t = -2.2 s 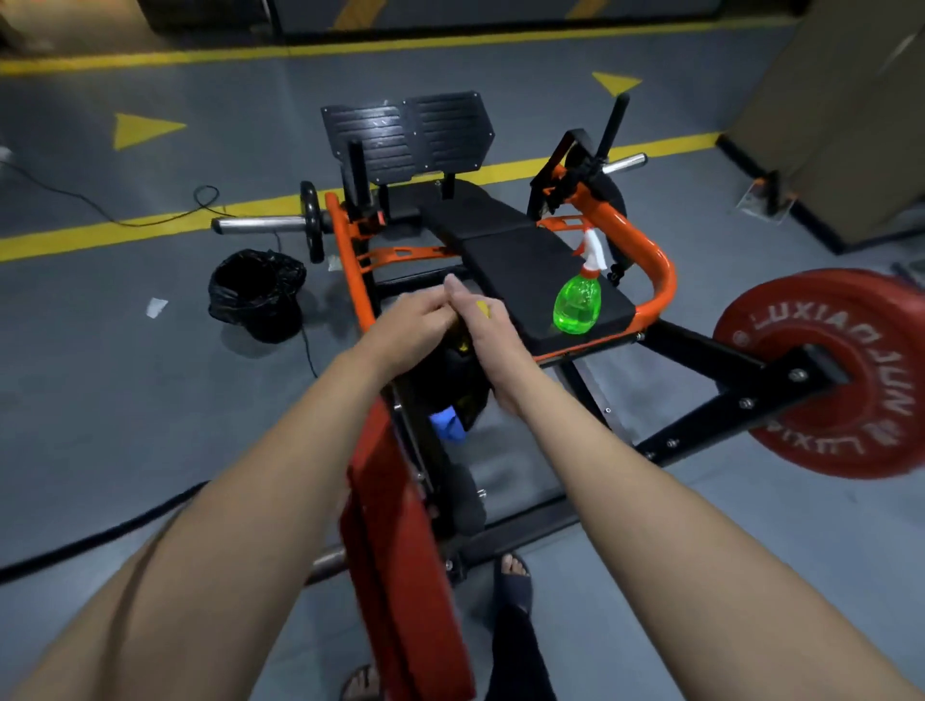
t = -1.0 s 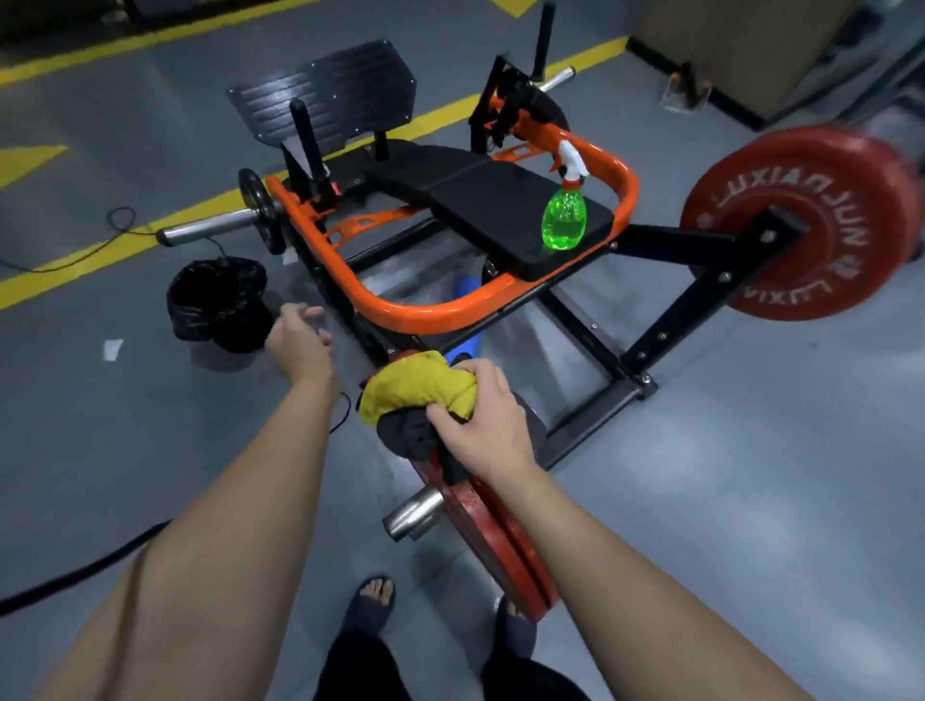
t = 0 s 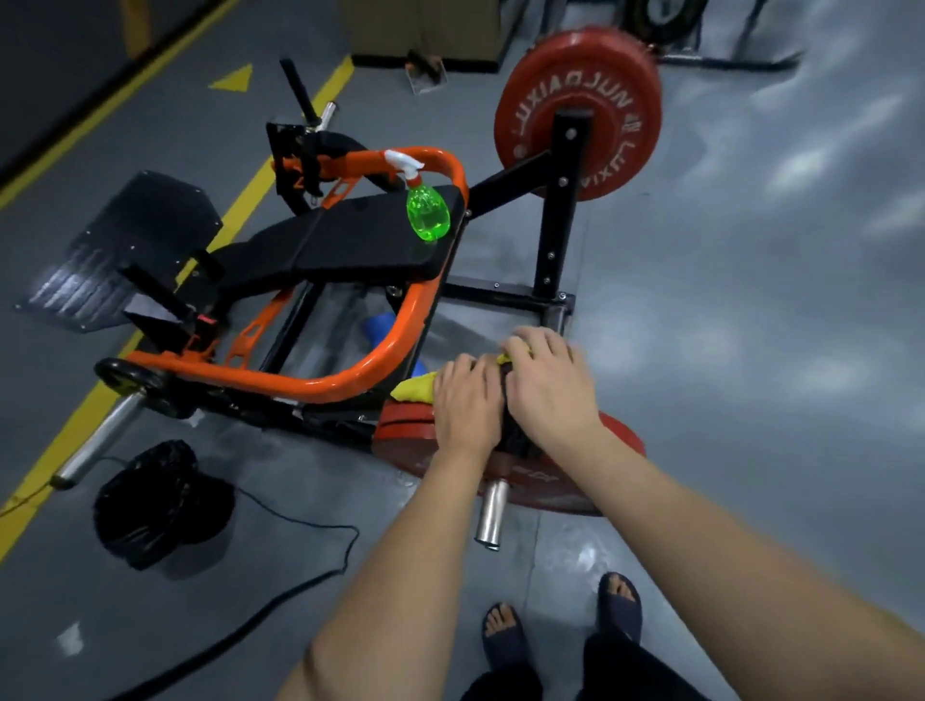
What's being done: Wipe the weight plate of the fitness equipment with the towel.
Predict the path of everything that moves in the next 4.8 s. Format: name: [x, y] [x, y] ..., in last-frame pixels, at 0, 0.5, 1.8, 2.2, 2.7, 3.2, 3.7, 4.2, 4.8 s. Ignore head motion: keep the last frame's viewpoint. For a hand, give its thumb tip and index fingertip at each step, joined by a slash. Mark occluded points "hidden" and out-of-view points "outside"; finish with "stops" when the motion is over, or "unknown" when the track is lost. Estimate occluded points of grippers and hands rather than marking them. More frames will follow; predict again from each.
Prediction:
yellow and dark gray towel: [499, 379] [493, 396] [537, 436] [528, 433] [525, 422] [534, 428] [504, 425] [511, 426] [549, 430]
left hand: [483, 382]/[487, 383] [474, 365]/[478, 377] [427, 367]/[429, 391] [507, 369]/[509, 380] [488, 362]/[493, 379] [436, 368]/[448, 391] [412, 370]/[406, 398] [481, 355]/[491, 351] [496, 362]/[492, 393]
right hand: [516, 373]/[512, 360] [489, 369]/[500, 357] [522, 408]/[541, 400] [517, 400]/[530, 387] [524, 404]/[542, 393] [553, 406]/[561, 399] [492, 395]/[506, 386] [490, 376]/[503, 373] [559, 383]/[570, 395]

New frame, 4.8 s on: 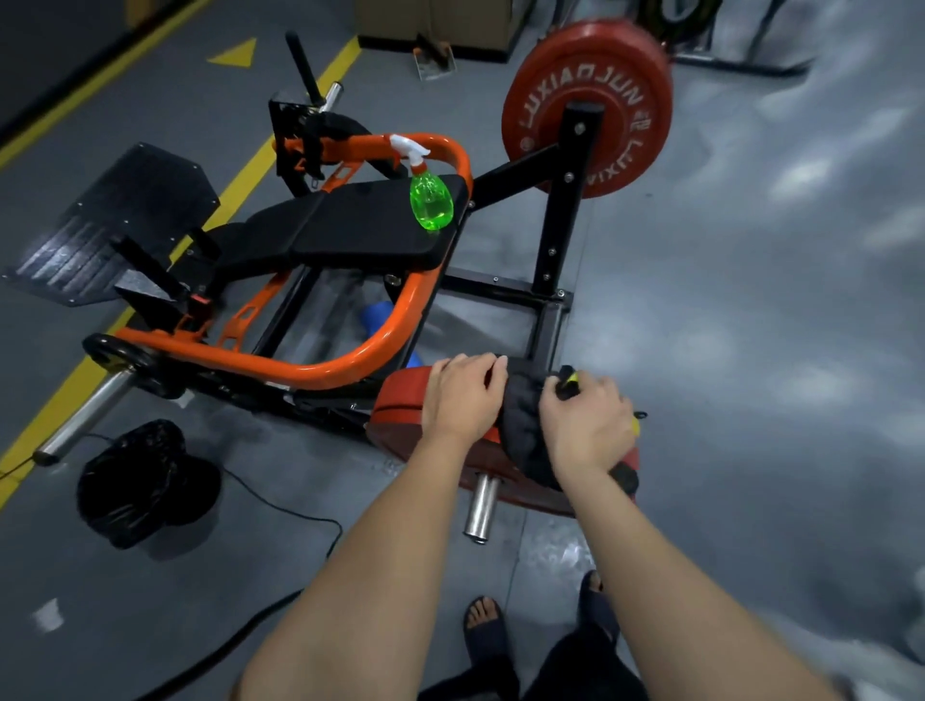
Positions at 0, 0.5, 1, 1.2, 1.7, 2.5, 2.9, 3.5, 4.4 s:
yellow and dark gray towel: [546, 426] [587, 439] [503, 408] [498, 410] [481, 397] [457, 384] [569, 404] [470, 378] [561, 409]
left hand: [496, 355]/[491, 387] [486, 355]/[479, 389] [468, 352]/[454, 385] [462, 354]/[456, 383] [444, 356]/[444, 381] [432, 364]/[439, 372] [429, 351]/[441, 375] [408, 359]/[412, 383] [515, 366]/[506, 388]
right hand: [559, 379]/[569, 392] [614, 395]/[617, 414] [491, 432]/[513, 365] [474, 414]/[503, 354] [475, 386]/[484, 352] [427, 374]/[453, 354] [577, 386]/[591, 389] [447, 355]/[481, 336] [560, 395]/[566, 390]

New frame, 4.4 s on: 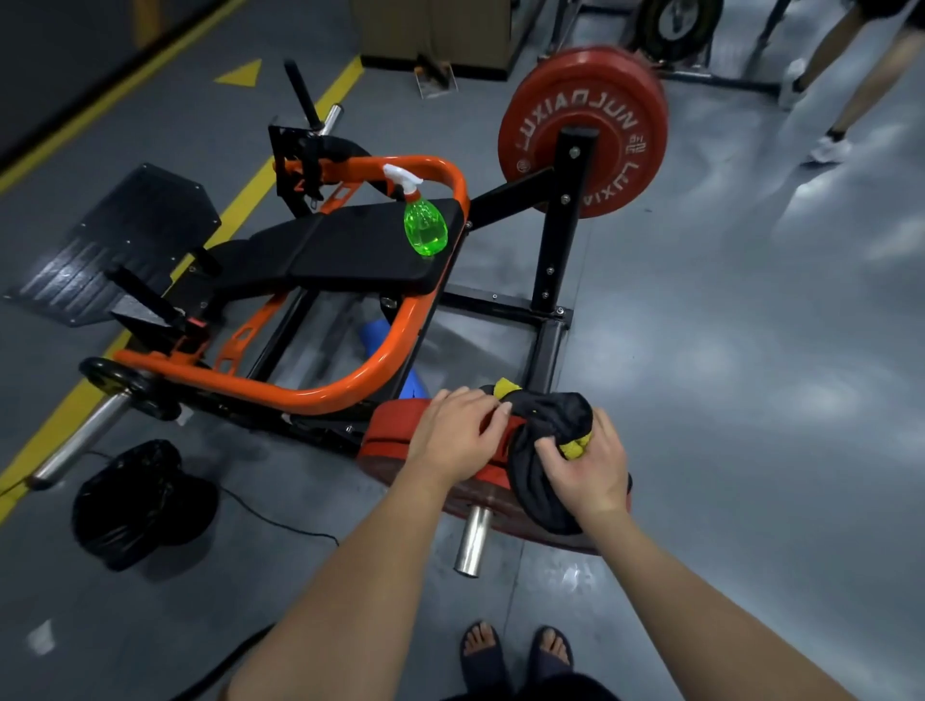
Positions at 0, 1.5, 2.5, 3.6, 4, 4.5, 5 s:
yellow and dark gray towel: [549, 448] [520, 450] [563, 458] [491, 435] [503, 448] [498, 453] [551, 432]
red weight plate: [488, 474] [499, 485] [494, 478] [506, 481] [491, 473] [500, 477] [497, 487]
left hand: [503, 403]/[495, 424] [457, 392]/[456, 422] [455, 391]/[448, 425] [438, 392]/[430, 417] [411, 392]/[409, 418] [405, 385]/[407, 411] [489, 400]/[487, 417]
right hand: [547, 434]/[555, 427] [511, 431]/[532, 420] [575, 431]/[584, 433] [451, 414]/[472, 411] [496, 422]/[505, 408] [481, 408]/[504, 409] [561, 321]/[573, 360]

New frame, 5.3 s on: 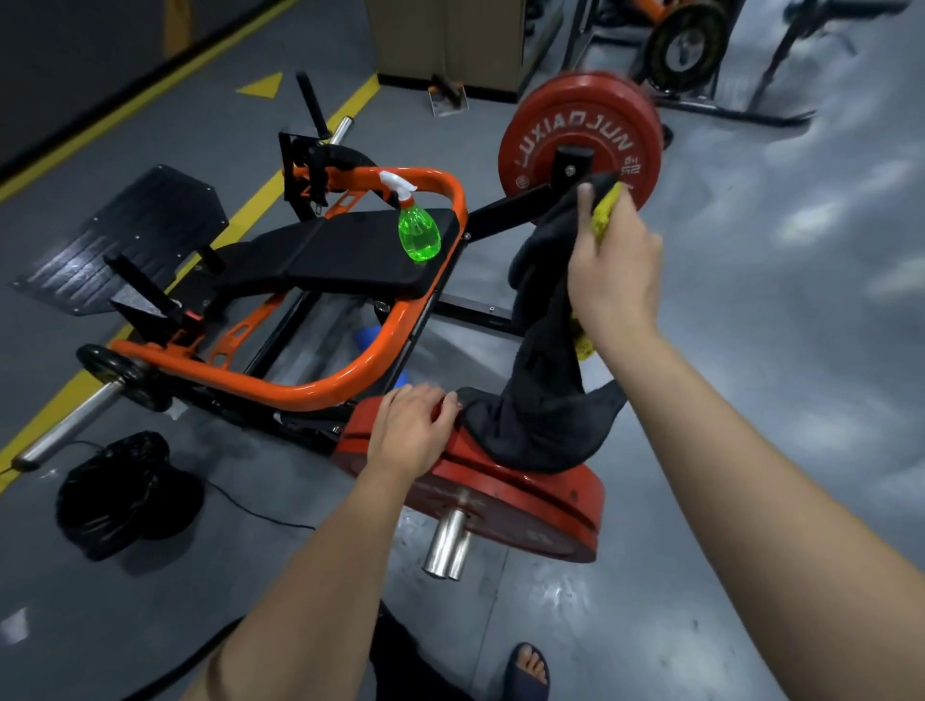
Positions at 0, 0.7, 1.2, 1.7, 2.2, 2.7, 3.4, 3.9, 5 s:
yellow and dark gray towel: [556, 354] [509, 427] [511, 490] [506, 481] [517, 479] [509, 480] [522, 491] [452, 461] [496, 460]
left hand: [449, 392]/[440, 421] [446, 393]/[439, 422] [448, 392]/[439, 421] [446, 390]/[438, 423] [445, 390]/[442, 418] [439, 388]/[433, 421] [432, 386]/[427, 416] [397, 388]/[394, 417] [462, 406]/[461, 410]
right hand: [591, 188]/[591, 213] [515, 358]/[490, 400] [489, 428]/[464, 461] [528, 398]/[536, 410] [453, 503]/[495, 426] [452, 487]/[480, 405] [543, 419]/[536, 424] [429, 417]/[423, 395] [465, 476]/[499, 398]

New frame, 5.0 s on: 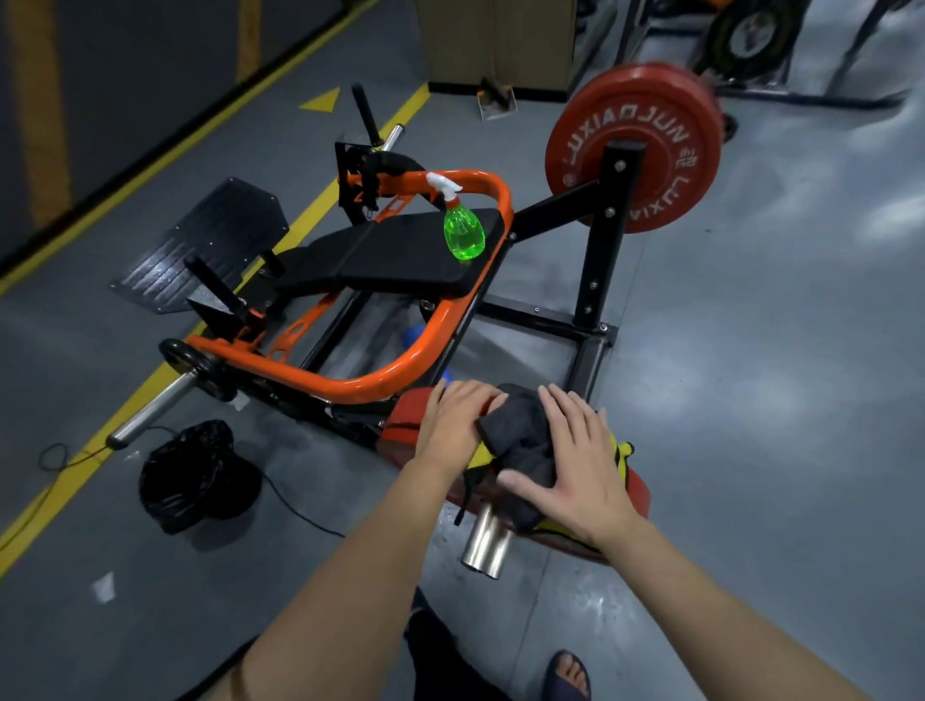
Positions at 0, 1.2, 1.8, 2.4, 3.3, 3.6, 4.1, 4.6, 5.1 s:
yellow and dark gray towel: [535, 452] [519, 438] [537, 452] [562, 455] [561, 453] [602, 494] [555, 445] [553, 450] [572, 465]
left hand: [502, 399]/[502, 404] [461, 394]/[459, 406] [435, 379]/[444, 403] [464, 388]/[464, 363] [491, 386]/[484, 405] [481, 382]/[478, 403] [421, 380]/[431, 386] [497, 391]/[513, 384] [501, 384]/[492, 412]
right hand: [503, 466]/[540, 392] [482, 411]/[518, 393] [514, 412]/[543, 400] [567, 418]/[579, 410] [551, 422]/[571, 406] [624, 429]/[622, 443] [545, 393]/[570, 407] [539, 388]/[549, 403] [568, 397]/[581, 408]

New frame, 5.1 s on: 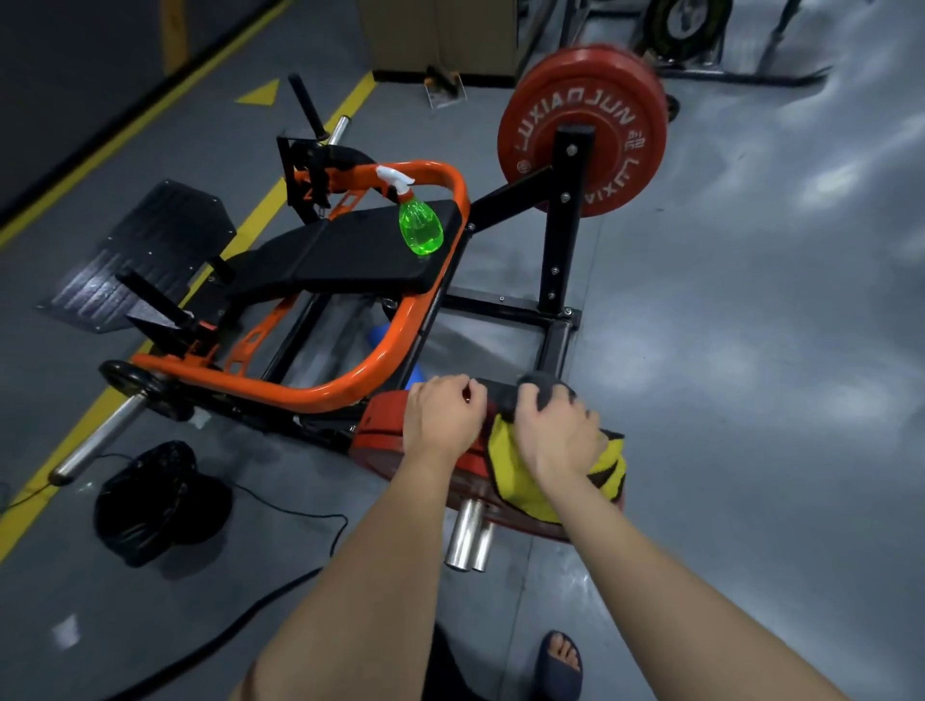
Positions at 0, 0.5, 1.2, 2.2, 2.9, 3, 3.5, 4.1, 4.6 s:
yellow and dark gray towel: [546, 455] [569, 457] [533, 440] [454, 431] [563, 462] [545, 441] [571, 453] [523, 436] [530, 439]
left hand: [469, 381]/[461, 411] [461, 377]/[456, 410] [434, 378]/[436, 406] [375, 401]/[379, 398] [456, 386]/[451, 400] [446, 383]/[443, 397] [414, 379]/[419, 391] [397, 380]/[406, 398] [476, 387]/[475, 410]
right hand: [537, 388]/[551, 398] [592, 412]/[585, 418] [526, 412]/[540, 403] [419, 403]/[436, 383] [579, 402]/[577, 415] [536, 405]/[548, 407] [589, 409]/[581, 421] [507, 405]/[526, 398] [520, 391]/[531, 411]

